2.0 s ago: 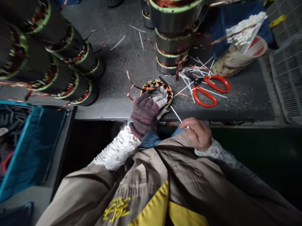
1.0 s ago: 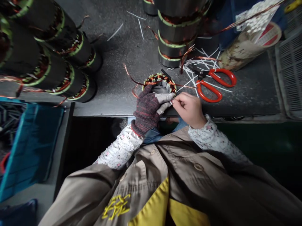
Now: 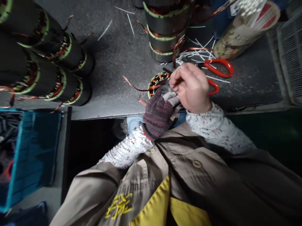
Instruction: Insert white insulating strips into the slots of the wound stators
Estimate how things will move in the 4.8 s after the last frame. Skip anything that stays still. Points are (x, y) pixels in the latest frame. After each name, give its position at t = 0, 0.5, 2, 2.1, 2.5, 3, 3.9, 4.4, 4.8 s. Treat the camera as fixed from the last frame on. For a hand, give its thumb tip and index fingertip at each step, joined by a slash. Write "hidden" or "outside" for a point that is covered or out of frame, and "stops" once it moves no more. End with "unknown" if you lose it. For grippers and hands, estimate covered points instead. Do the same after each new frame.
copper-wound stator: (163, 90) (167, 88) (159, 88) (158, 88) (158, 89) (158, 89) (169, 87) stops
white plastic strip: (172, 87) (201, 83) (184, 65) (182, 68) (181, 69) (179, 71) (168, 69) (169, 72) (170, 74)
white plastic strip: hidden hidden (172, 99) (173, 100) (171, 100) (179, 106) (199, 51) (200, 55) (200, 58)
white plastic strip: hidden hidden hidden hidden hidden hidden hidden (270, 1) (281, 7)
left hand: (177, 108)/(180, 99) (161, 99)/(158, 101) (167, 99)/(167, 77) (168, 100)/(172, 92) (168, 101)/(170, 96) (167, 101)/(165, 97) (163, 99)/(161, 96) unknown
right hand: (192, 60)/(182, 83) (169, 105)/(169, 106) (175, 101)/(174, 106) (176, 99)/(173, 105) (170, 99)/(174, 105) (193, 114)/(185, 125) (173, 104)/(165, 100) (244, 26)/(250, 29) (274, 10)/(270, 13)

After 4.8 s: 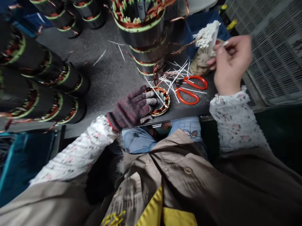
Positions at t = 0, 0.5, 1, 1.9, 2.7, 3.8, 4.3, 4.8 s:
copper-wound stator: (157, 101) (150, 103) (148, 103) (147, 104) (148, 103) (149, 103) stops
white plastic strip: (155, 91) (144, 92) (144, 92) (143, 91) (142, 91) (145, 93) (138, 98) (144, 95)
white plastic strip: (176, 78) (153, 67) (152, 69) (152, 69) (153, 68) (157, 71) (160, 71) (159, 74)
white plastic strip: (222, 45) (169, 121) (161, 112) (162, 115) (162, 116) (168, 117) (156, 109) (173, 128)
left hand: (153, 120)/(154, 114) (160, 117)/(155, 115) (154, 115)/(150, 98) (154, 115)/(151, 97) (158, 115)/(160, 111) (155, 112)/(158, 102) (153, 114)/(153, 100) (161, 121)/(154, 112)
right hand: (218, 47)/(216, 48) (178, 126)/(174, 133) (160, 113)/(161, 119) (163, 117)/(160, 121) (162, 115)/(165, 121) (176, 123)/(174, 132) (160, 85)/(154, 97) (191, 91)/(185, 79)

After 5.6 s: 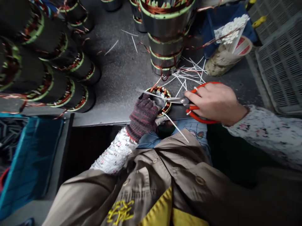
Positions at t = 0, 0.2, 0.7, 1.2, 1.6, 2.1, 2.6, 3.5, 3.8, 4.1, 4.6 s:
copper-wound stator: (158, 102) (159, 100) (148, 98) (116, 69) stops
copper-wound stator: (168, 16) (168, 16) (168, 16) (171, 4) (140, 36) (161, 99) stops
red-handled scissors: (194, 102) (196, 112) (197, 97) (204, 87) (206, 86) (203, 86) stops
white plastic strip: (152, 94) (140, 83) (140, 83) hidden hidden hidden hidden hidden hidden hidden hidden
white plastic strip: hidden hidden hidden hidden hidden (238, 34) (208, 78) (176, 108) (174, 109) (175, 110) (172, 107)
left hand: (168, 118)/(160, 111) (167, 118)/(160, 110) (155, 112)/(150, 104) (191, 24)/(172, 12) (159, 44)/(148, 43) (151, 99)/(158, 97) (169, 113)/(169, 104) (172, 109)/(174, 99) (173, 108)/(175, 105) (170, 107)/(171, 95) (172, 108)/(175, 105)
right hand: (191, 104)/(187, 96) (190, 112)/(186, 102) (192, 102)/(190, 90) (198, 95)/(195, 90) (197, 96)/(196, 90) (229, 42)/(224, 43) (193, 116)/(188, 116) (176, 108)/(174, 113) (177, 110)/(177, 117) (178, 111)/(176, 118) (173, 108)/(175, 112)

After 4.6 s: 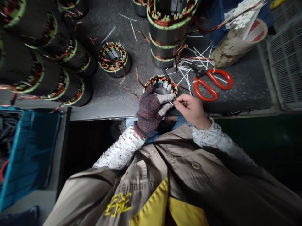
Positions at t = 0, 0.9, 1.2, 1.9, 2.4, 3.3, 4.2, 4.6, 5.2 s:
copper-wound stator: (160, 92) (160, 92) (160, 92) (168, 92) (170, 92) (159, 92) (160, 91) (159, 91) (154, 95)
white plastic strip: (173, 102) (173, 104) (175, 108) (179, 87) (200, 84) (179, 64) (183, 63) (184, 62) hidden
white plastic strip: hidden hidden hidden hidden hidden (254, 26) (182, 111) (174, 101) (169, 107)
left hand: (172, 103)/(175, 99) (172, 104)/(177, 99) (172, 105)/(175, 99) (181, 109)/(180, 89) (163, 104)/(163, 103) (169, 105)/(169, 100) (173, 106)/(170, 85) (169, 100)/(174, 93) (169, 102)/(176, 97)
right hand: (174, 103)/(176, 107) (173, 104)/(177, 109) (180, 109)/(185, 120) (206, 64)/(192, 88) (171, 108)/(170, 107) (250, 31)/(246, 33) (193, 122)/(188, 124) (177, 102)/(175, 108) (175, 103)/(183, 114)

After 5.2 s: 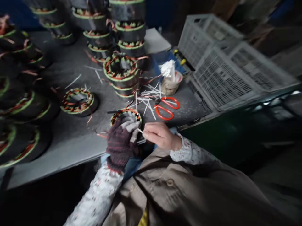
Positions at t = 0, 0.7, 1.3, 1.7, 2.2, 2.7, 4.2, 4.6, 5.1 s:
copper-wound stator: (126, 122) (140, 115) (139, 117) (139, 115) (133, 119) (131, 119) (136, 118) (143, 119) (137, 118)
red-handled scissors: (162, 105) (162, 105) (162, 105) (162, 105) (162, 105) (162, 105) (162, 105) (162, 105) (169, 101)
white plastic strip: (141, 131) (143, 87) (147, 96) (148, 92) (132, 89) (131, 89) hidden hidden (135, 92)
white plastic strip: hidden hidden hidden (178, 68) (172, 85) (156, 134) (150, 128) (154, 122) hidden
left hand: (141, 126)/(145, 121) (147, 127)/(150, 122) unknown
right hand: (144, 127)/(153, 134) (137, 95)/(143, 106) (152, 121)/(148, 122) (176, 73)/(175, 71) (182, 103)/(172, 103) (167, 144)/(164, 149) (156, 138)/(153, 141) (155, 108)/(156, 119) (173, 109)/(168, 102)

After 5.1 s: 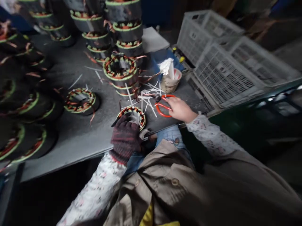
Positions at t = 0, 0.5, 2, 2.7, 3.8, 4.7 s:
copper-wound stator: (132, 121) (127, 127) (124, 126) (69, 96) stops
copper-wound stator: (121, 69) (121, 69) (121, 69) (121, 69) (121, 117) (125, 121)
red-handled scissors: (163, 103) (169, 108) (161, 115) (162, 111) (163, 110) (155, 111)
white plastic strip: (129, 96) (130, 102) hidden hidden hidden hidden
left hand: (148, 131)/(140, 125) (141, 139)/(132, 132) (136, 135)/(129, 134) (86, 110)/(76, 103) (135, 125)/(133, 117) (137, 129)/(133, 122)
right hand: (168, 110)/(162, 104) (169, 111)/(164, 100) (158, 119)/(155, 108) (162, 114)/(161, 108) (163, 110)/(162, 108) (156, 135)/(154, 137)

